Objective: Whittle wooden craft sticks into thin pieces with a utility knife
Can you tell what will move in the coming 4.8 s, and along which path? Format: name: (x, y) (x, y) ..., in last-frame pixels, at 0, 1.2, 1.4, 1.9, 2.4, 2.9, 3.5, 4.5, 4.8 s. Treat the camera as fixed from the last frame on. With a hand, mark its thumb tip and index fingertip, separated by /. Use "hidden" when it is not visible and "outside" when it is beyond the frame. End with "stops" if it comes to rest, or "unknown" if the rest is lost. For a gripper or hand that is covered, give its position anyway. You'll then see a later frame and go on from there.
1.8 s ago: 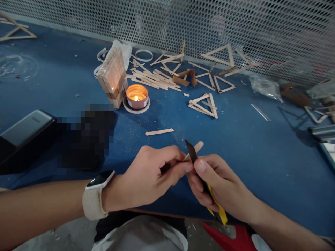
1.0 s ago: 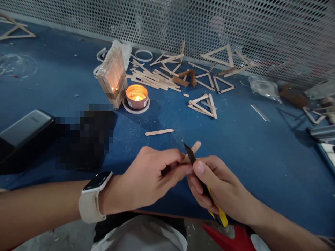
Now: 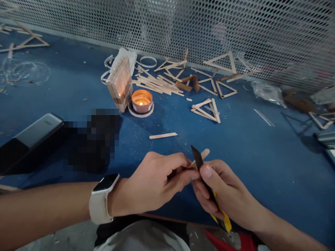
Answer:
yellow and black utility knife: (212, 193) (214, 198) (212, 196) (210, 193) (211, 195) (230, 186) (232, 180) (223, 174) (223, 174)
wooden craft stick: (194, 163) (196, 169) (194, 168) (186, 150) (187, 150) (191, 161) (199, 180) (197, 168) (197, 168)
left hand: (195, 171)/(185, 180) (197, 179)/(185, 188) (195, 177)/(185, 184) (194, 159)/(187, 169) (191, 160)/(186, 171) (194, 173)/(188, 177) (202, 191)/(192, 191) (202, 176)/(195, 177) (204, 173)/(195, 178)
right hand: (196, 163)/(204, 196) (199, 166)/(208, 200) (199, 165)/(207, 198) (196, 163)/(200, 197) (198, 167)/(204, 200) (239, 161)/(224, 193) (212, 168)/(210, 174) (200, 166)/(206, 173) (202, 162)/(205, 171)

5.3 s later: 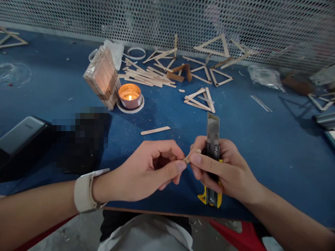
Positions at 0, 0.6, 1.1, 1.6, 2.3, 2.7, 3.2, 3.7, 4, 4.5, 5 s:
yellow and black utility knife: (213, 165) (211, 166) (209, 166) (213, 164) (214, 163) (214, 164) (209, 174) (208, 166) (274, 167) (210, 146) (201, 160)
wooden craft stick: (185, 160) (183, 159) (181, 158) (184, 157) (176, 150) (170, 149) (155, 143) (162, 142) (164, 139) (170, 136) (176, 149)
left hand: (193, 168)/(182, 170) (195, 171)/(182, 168) (194, 168)/(180, 168) (193, 161)/(185, 165) (180, 142)/(178, 162) (170, 154)/(170, 164) (157, 145)/(158, 161) (164, 142)/(166, 158) (165, 137)/(168, 154) (170, 140)/(177, 147) (179, 154)/(174, 162)
right hand: (188, 156)/(195, 163) (180, 159)/(195, 160) (177, 159)/(194, 160) (187, 150)/(194, 161) (191, 147)/(192, 158) (192, 148)/(192, 157) (181, 167)/(194, 170) (183, 154)/(176, 150) (255, 150)/(249, 146) (199, 156)/(190, 142) (187, 165)/(184, 156)

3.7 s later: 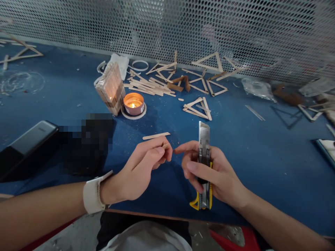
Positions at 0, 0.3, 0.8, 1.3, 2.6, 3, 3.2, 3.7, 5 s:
yellow and black utility knife: (204, 169) (255, 167) (206, 150) (198, 163) (196, 166) stops
wooden craft stick: (163, 146) (165, 144) (170, 141) (175, 153) (179, 156) (180, 158) (180, 158) (179, 157) hidden
left hand: (165, 146)/(166, 161) (165, 142)/(169, 157) (170, 145)/(176, 151) (178, 157)/(173, 165) (185, 175)/(179, 170) (188, 176)/(177, 168) (186, 175)/(177, 170) (184, 170)/(176, 170) (185, 171)/(179, 172)
right hand: (182, 158)/(175, 154) (240, 153)/(237, 151) (196, 159)/(188, 147) (185, 168)/(182, 160) (185, 170)/(183, 165) (186, 172)/(184, 169) (186, 171)/(182, 167) (185, 170)/(180, 167) (183, 169)/(178, 164)

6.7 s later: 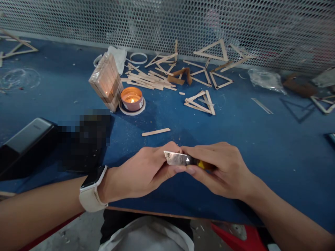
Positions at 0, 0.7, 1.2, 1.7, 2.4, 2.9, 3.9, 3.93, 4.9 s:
left hand: (185, 166)/(182, 165) (184, 163)/(182, 166) (183, 161)/(179, 168) (186, 166)/(179, 165) (185, 169)/(179, 166) (186, 172)/(179, 166) (187, 170)/(180, 166) (187, 170)/(179, 166) (186, 170)/(181, 172)
right hand: (185, 164)/(178, 152) (185, 164)/(176, 151) (184, 160)/(175, 148) (185, 166)/(179, 158) (188, 171)/(184, 166) (188, 172)/(182, 163) (186, 169)/(180, 159) (186, 169)/(180, 159) (187, 168)/(176, 155)

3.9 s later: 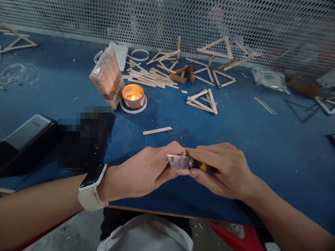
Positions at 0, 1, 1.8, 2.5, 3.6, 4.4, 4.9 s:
left hand: (190, 169)/(182, 166) (189, 170)/(183, 172) (190, 179)/(182, 169) (187, 174)/(181, 171) (190, 171)/(183, 166) stops
right hand: (188, 168)/(182, 159) (190, 168)/(179, 154) (189, 173)/(183, 163) (190, 174)/(181, 161) (189, 170)/(185, 162) (189, 171)/(183, 162) (188, 171)/(186, 165)

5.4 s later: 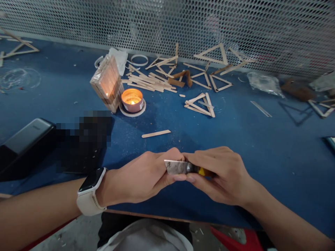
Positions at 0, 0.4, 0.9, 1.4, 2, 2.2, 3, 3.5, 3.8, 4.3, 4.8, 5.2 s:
yellow and black utility knife: (197, 169) (197, 169) (197, 167) (197, 165) (196, 167) (195, 167) (205, 125) (205, 125) (205, 125) (205, 125) (201, 136) (191, 160)
wooden craft stick: hidden hidden hidden hidden hidden hidden (168, 140) (176, 147) (177, 149) (173, 148) (172, 146) hidden
left hand: (186, 172)/(180, 175) (186, 170)/(179, 173) (186, 167)/(180, 172) (181, 163)/(180, 169) (184, 166)/(180, 165) (185, 165)/(181, 167) (162, 146)/(172, 138) (172, 151)/(179, 141) (173, 152)/(181, 144) (182, 151)/(171, 156) (179, 148)/(171, 162) (180, 156)/(174, 168)
right hand: (186, 172)/(180, 164) (184, 171)/(180, 164) (182, 170)/(179, 164) (180, 168)/(179, 162) (181, 169)/(181, 165) (180, 170)/(181, 165) (186, 142)/(184, 126) (181, 150)/(180, 136) (182, 149)/(180, 141) (197, 131)/(201, 114) (198, 144)/(194, 129) (181, 163)/(179, 159)

